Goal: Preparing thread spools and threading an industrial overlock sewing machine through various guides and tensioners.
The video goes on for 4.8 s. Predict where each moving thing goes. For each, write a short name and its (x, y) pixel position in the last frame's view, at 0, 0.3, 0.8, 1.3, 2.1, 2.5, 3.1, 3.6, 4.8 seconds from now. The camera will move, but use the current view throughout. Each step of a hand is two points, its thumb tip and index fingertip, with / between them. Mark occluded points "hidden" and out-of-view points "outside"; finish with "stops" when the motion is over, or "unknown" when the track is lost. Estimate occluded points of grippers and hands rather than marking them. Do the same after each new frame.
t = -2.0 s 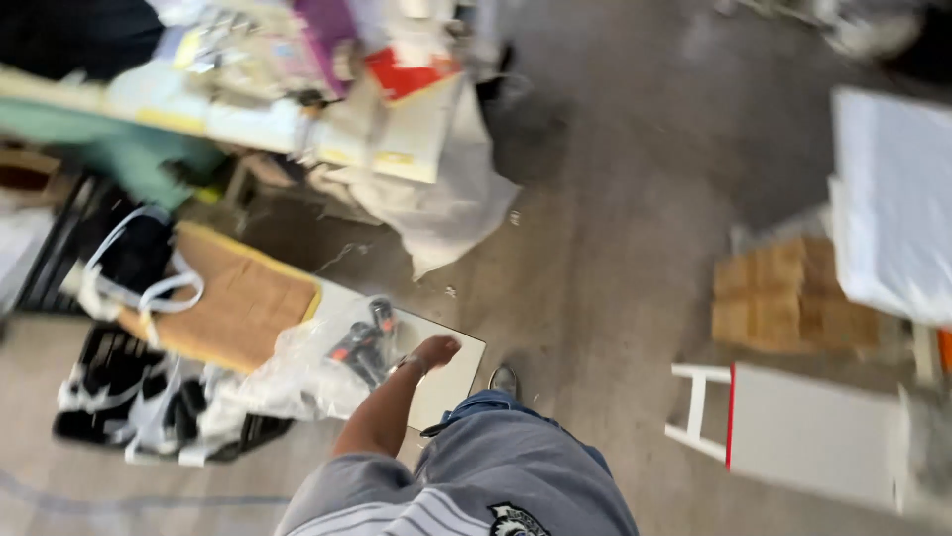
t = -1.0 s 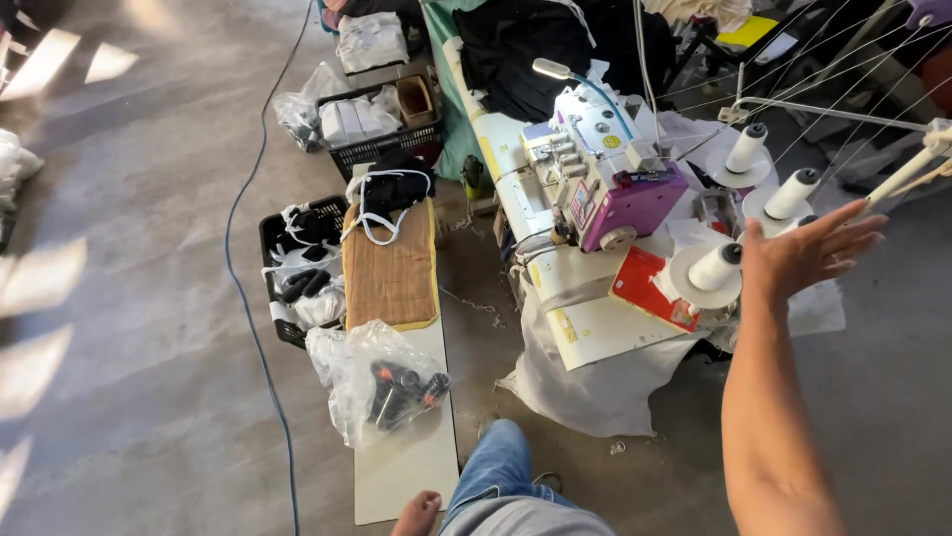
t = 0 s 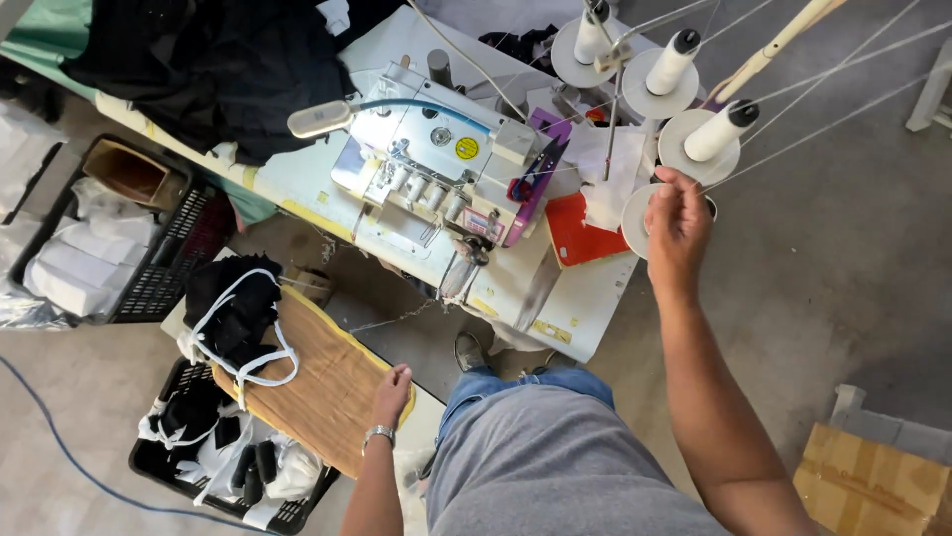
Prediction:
blue thread snips: (538, 168) (538, 168) (538, 168) (538, 168) (538, 168) (548, 173) (569, 322) (582, 272) (540, 195)
white thread strands: hidden hidden hidden (580, 192) (596, 261) (583, 250) (570, 256) (571, 251) (502, 223)
left hand: (409, 366)/(407, 363) (425, 400)/(428, 401) (396, 417)/(401, 419) (443, 340)/(447, 333) (567, 264)/(563, 265) (569, 268)/(560, 275) (558, 267)/(551, 273) (563, 271)/(556, 277) (480, 226)/(484, 226)
right hand: (666, 184)/(661, 166) (717, 40)/(753, 28) outside (606, 187)/(600, 194) (619, 273)/(618, 267) (521, 186)/(568, 167) (564, 322)/(558, 328) (572, 281)/(581, 266) (570, 208)/(566, 212)

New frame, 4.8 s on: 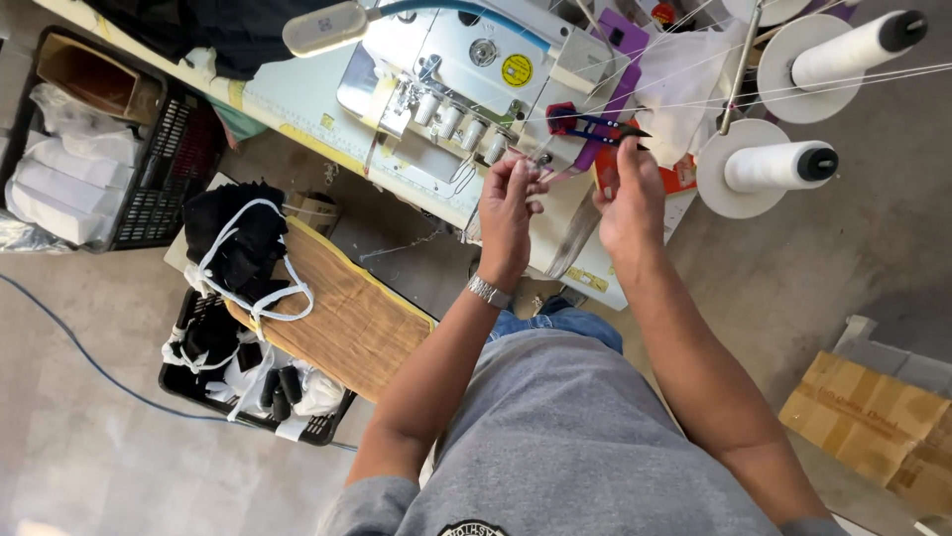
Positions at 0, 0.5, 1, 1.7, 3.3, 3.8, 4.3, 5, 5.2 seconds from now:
white thread spool: (779, 165) (779, 165) (837, 185) (527, 271) (403, 359) hidden hidden hidden hidden
white thread spool: (858, 48) (858, 48) outside (545, 309) (431, 349) (483, 396) (546, 399) (374, 379) (240, 392)
white thread spool: outside outside outside outside hidden hidden (609, 351) (411, 367) (277, 377)
left hand: (519, 166)/(521, 163) (622, 260)/(623, 239) (848, 224)/(859, 147) (570, 326)/(537, 282) (431, 348)/(427, 338) (481, 404)/(477, 382) (550, 411)/(540, 375) (355, 393)/(378, 370) (227, 429)/(249, 398)
right hand: (631, 144)/(622, 146) (912, 155)/(937, 141) outside outside unknown

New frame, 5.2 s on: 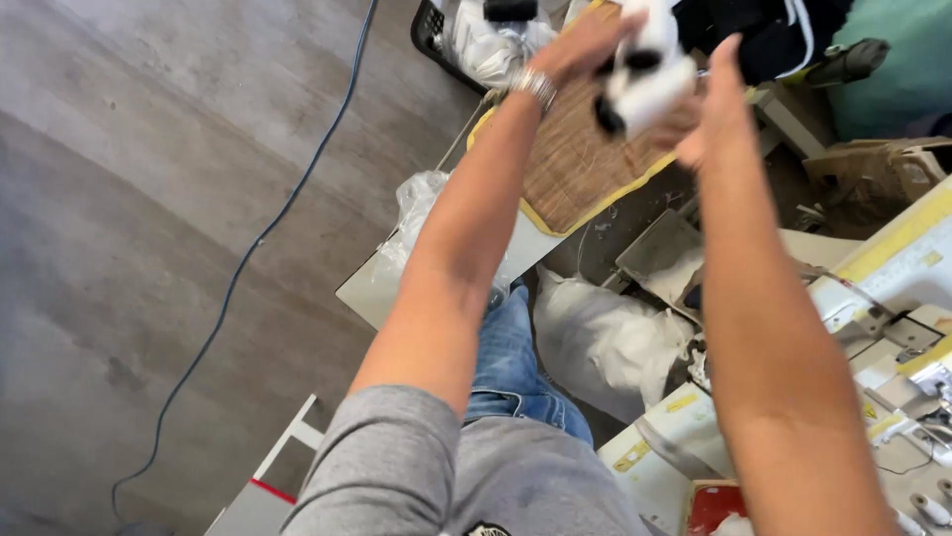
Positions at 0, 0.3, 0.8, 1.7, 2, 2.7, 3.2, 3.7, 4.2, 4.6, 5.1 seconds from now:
clear plastic bag: (421, 220) (421, 220) (421, 220) (485, 233) (486, 229) (490, 225) (475, 227) (481, 234) stops
black thread spool: hidden hidden hidden hidden hidden hidden (428, 164) (626, 337) (649, 512) (668, 526) (670, 491)
black thread spool: hidden hidden hidden hidden hidden hidden (425, 231) (547, 362) (631, 473) (662, 495) (713, 472)
left hand: (637, 39)/(626, 35) (530, 90)/(526, 104) (443, 215)/(405, 192) (487, 249)/(488, 221) (498, 215)/(484, 186) (479, 241)/(478, 227) (415, 202)/(393, 164) (572, 343)/(596, 297) (660, 464)/(637, 479) (696, 506)/(668, 480) (742, 467)/(706, 459)
right hand: (728, 44)/(671, 72) (637, 222)/(650, 208) (605, 349)/(607, 342) (555, 262)/(556, 262) (564, 255)/(564, 253) (556, 225)/(554, 225) (555, 228)/(553, 227) (624, 358)/(659, 310) (659, 532)/(641, 504) (652, 511)/(674, 520) (656, 471)/(674, 491)

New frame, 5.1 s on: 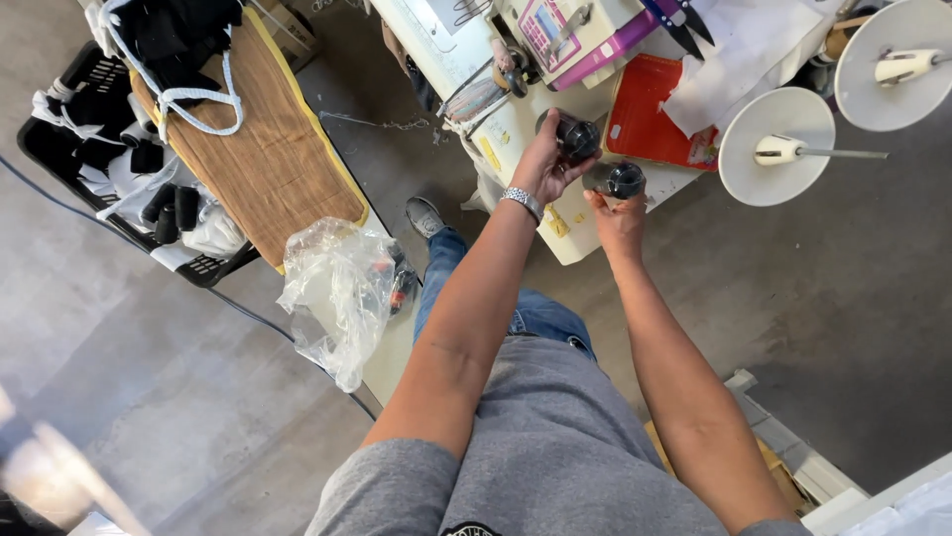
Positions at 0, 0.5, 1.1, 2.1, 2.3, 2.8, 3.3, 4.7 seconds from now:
black thread spool: (573, 137) (566, 121) (545, 116) stops
left hand: (556, 108)/(571, 135) (535, 103)/(570, 129) (259, 305)/(270, 302) (372, 298)/(354, 285) (364, 299)/(361, 275) (363, 257)/(368, 270) (363, 282)/(365, 285) (306, 357)/(276, 316)
right hand: (585, 191)/(615, 176) (615, 216)/(639, 188) (609, 248)/(619, 228) (534, 277)/(539, 267) (523, 283)/(528, 273) (519, 290)/(525, 279) (517, 291)/(515, 278) (343, 321)/(328, 266)

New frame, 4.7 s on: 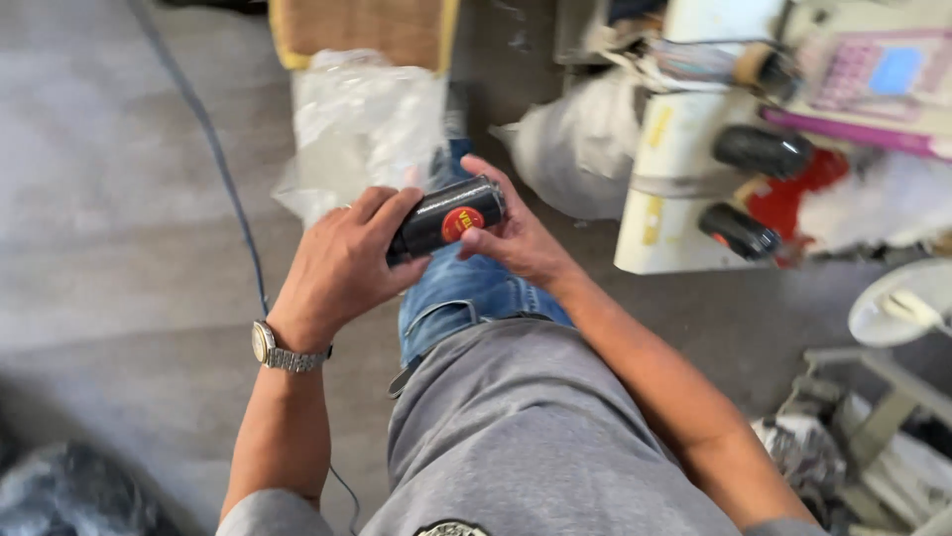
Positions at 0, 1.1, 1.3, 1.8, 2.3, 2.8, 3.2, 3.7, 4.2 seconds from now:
clear plastic bag: (364, 137) (364, 137) (364, 137) (336, 156) outside outside outside outside hidden
black thread spool: (451, 217) (743, 279) (727, 279) (727, 279) (727, 279) (727, 279) (727, 279) (739, 329) (739, 429)
black thread spool: (396, 247) (718, 241) (706, 243) stops
left hand: (417, 258)/(414, 189) (677, 246)/(728, 213) (663, 251)/(705, 199) (332, 202)/(322, 192) outside (476, 89)/(467, 76) (679, 155)/(694, 147) (747, 342)/(772, 348) (754, 445)/(770, 442)
right hand: (469, 237)/(482, 161) (673, 285)/(723, 285) (656, 296)/(701, 291) (622, 307)/(635, 288) (609, 281)/(617, 263) (578, 270)/(586, 262) (657, 292)/(677, 306) (713, 306)/(730, 338) (693, 382)/(723, 386)

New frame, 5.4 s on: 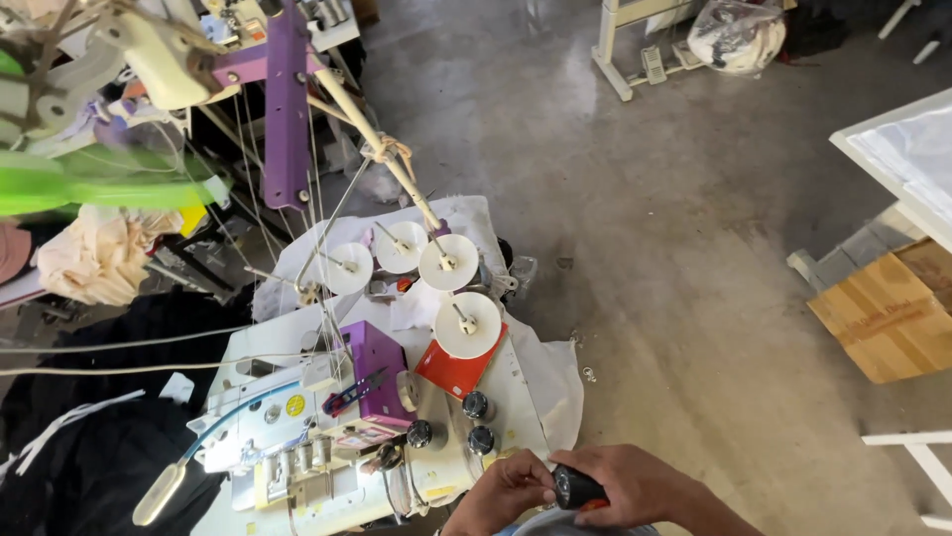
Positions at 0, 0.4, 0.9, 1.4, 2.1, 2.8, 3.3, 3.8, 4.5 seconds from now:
black thread spool: (579, 488) (568, 479) (625, 405) (681, 412) (551, 452) (542, 448) (548, 401) (506, 365) (450, 316)
clear plastic spool wrapper: hidden hidden (581, 472) hidden hidden (501, 455) (459, 527) (467, 533) (464, 535)
left hand: (557, 494)/(548, 490) (542, 481)/(538, 485) unknown
right hand: (576, 523)/(554, 455) (561, 512)/(552, 443) (627, 377)/(611, 377) (700, 380)/(658, 381) (580, 423)/(553, 408) (562, 427)/(523, 425) (572, 375)/(543, 383) unknown

